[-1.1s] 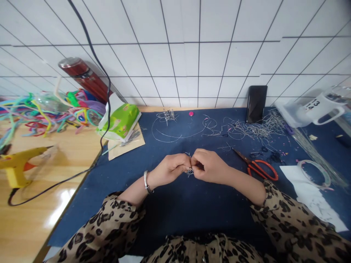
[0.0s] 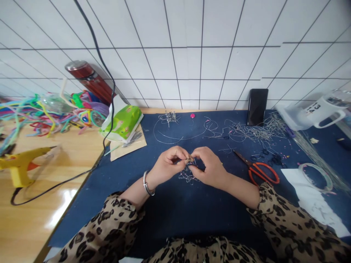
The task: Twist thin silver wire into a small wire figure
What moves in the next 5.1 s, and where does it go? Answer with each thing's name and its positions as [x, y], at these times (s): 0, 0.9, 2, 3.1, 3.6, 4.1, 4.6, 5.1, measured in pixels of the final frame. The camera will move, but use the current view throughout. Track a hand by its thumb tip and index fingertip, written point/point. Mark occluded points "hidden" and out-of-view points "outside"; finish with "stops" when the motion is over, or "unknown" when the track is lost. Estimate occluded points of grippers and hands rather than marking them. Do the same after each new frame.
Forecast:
small twisted silver wire figure: [188, 173] [189, 177] [190, 178] [189, 169] [182, 161] [180, 154] stops
left hand: [188, 162]/[185, 161] [187, 164]/[186, 164] [187, 164]/[187, 163] [187, 158]/[184, 158] [179, 151]/[174, 152] [175, 146]/[171, 147] [172, 144]/[168, 145] [171, 143]/[167, 144]
right hand: [193, 165]/[192, 160] [194, 164]/[192, 165] [192, 163]/[192, 165] [200, 163]/[200, 165] [204, 160]/[204, 162] [204, 162]/[205, 164] stops

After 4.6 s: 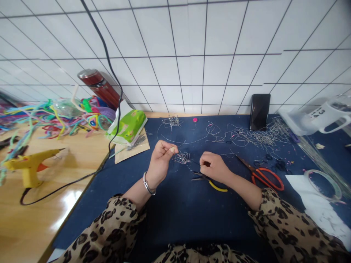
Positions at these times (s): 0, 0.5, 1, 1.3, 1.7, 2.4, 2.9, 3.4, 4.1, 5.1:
small twisted silver wire figure: [182, 157] [181, 158] [181, 158] [190, 166] [191, 166] [192, 163] [193, 162] [194, 162] [193, 163] [189, 163]
left hand: [175, 148]/[171, 149] [173, 147]/[170, 148] [174, 147]/[170, 148] [187, 157]/[183, 159] [189, 161]/[188, 161] [190, 164]/[191, 162] [190, 164]/[192, 163] [190, 166]/[192, 166] [188, 161]/[189, 161] [188, 158]/[188, 155]
right hand: [205, 167]/[207, 169] [205, 169]/[206, 170] [204, 169]/[206, 170] [202, 169]/[201, 171] [198, 168]/[198, 171] [198, 167]/[197, 170] [198, 167]/[196, 161] [201, 167]/[200, 168] [200, 163]/[197, 159] [197, 167]/[195, 157]

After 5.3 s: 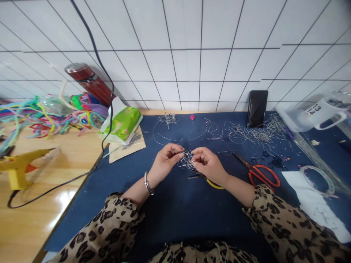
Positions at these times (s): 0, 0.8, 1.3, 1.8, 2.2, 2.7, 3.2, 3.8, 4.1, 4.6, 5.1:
left hand: [183, 155]/[182, 152] [186, 158]/[188, 157] [185, 157]/[186, 157] [186, 159]/[188, 159] [184, 159]/[186, 159] [186, 162]/[187, 162] [187, 159]/[184, 161] [186, 159]/[184, 157] stops
right hand: [194, 164]/[193, 155] [195, 164]/[194, 153] [196, 160]/[197, 149] [197, 157]/[197, 156] [200, 158]/[201, 159] [193, 165]/[195, 159] [194, 164]/[195, 159] [193, 164]/[194, 159] [194, 165]/[194, 158] [194, 160]/[193, 156] [195, 161]/[194, 155]

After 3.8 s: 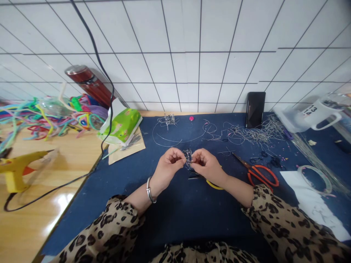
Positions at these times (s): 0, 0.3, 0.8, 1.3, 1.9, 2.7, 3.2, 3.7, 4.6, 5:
left hand: [186, 160]/[184, 158] [184, 159]/[183, 157] [185, 160]/[185, 160] [184, 159]/[184, 158] [180, 156]/[180, 156] [180, 157]/[181, 156] [178, 157]/[179, 155] [177, 157]/[180, 156] [178, 155]/[180, 156] [181, 159]/[183, 159]
right hand: [192, 165]/[194, 159] [194, 165]/[193, 158] [193, 160]/[193, 156] [195, 161]/[194, 156] [198, 163]/[193, 158] [200, 158]/[198, 153] [199, 159]/[197, 152] [198, 161]/[195, 153] [196, 161]/[196, 157] [197, 160]/[196, 156]

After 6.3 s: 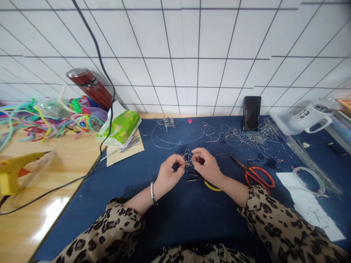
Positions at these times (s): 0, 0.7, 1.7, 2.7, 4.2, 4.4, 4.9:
left hand: [183, 166]/[185, 165] [182, 166]/[185, 165] [180, 164]/[182, 163] [181, 163]/[183, 163] [180, 160]/[181, 159] [181, 160]/[182, 157] [182, 159]/[182, 161]
right hand: [195, 162]/[193, 153] [194, 165]/[193, 153] [197, 156]/[194, 154] [196, 163]/[193, 156] [198, 157]/[198, 160] stops

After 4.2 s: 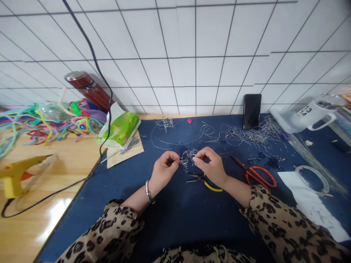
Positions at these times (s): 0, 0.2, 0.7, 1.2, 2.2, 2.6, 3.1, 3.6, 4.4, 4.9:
small twisted silver wire figure: [188, 159] [189, 159] [188, 157] [186, 157] [187, 156] [187, 156] [184, 153] [184, 157] [184, 159] [187, 160]
left hand: [179, 161]/[180, 159] [180, 161]/[182, 158] [181, 160]/[181, 162] [183, 164]/[183, 165] [185, 163]/[186, 165] [186, 165]/[186, 165] [180, 162]/[181, 162] [178, 165]/[181, 164] [179, 165]/[182, 164] [181, 165]/[182, 163]
right hand: [197, 158]/[197, 161] [197, 157]/[198, 159] [197, 158]/[196, 160] [191, 164]/[189, 166] [192, 164]/[188, 162] [192, 164]/[187, 162] [192, 164]/[186, 164] [193, 165]/[188, 165] [193, 167]/[189, 162] [253, 159]/[254, 161]

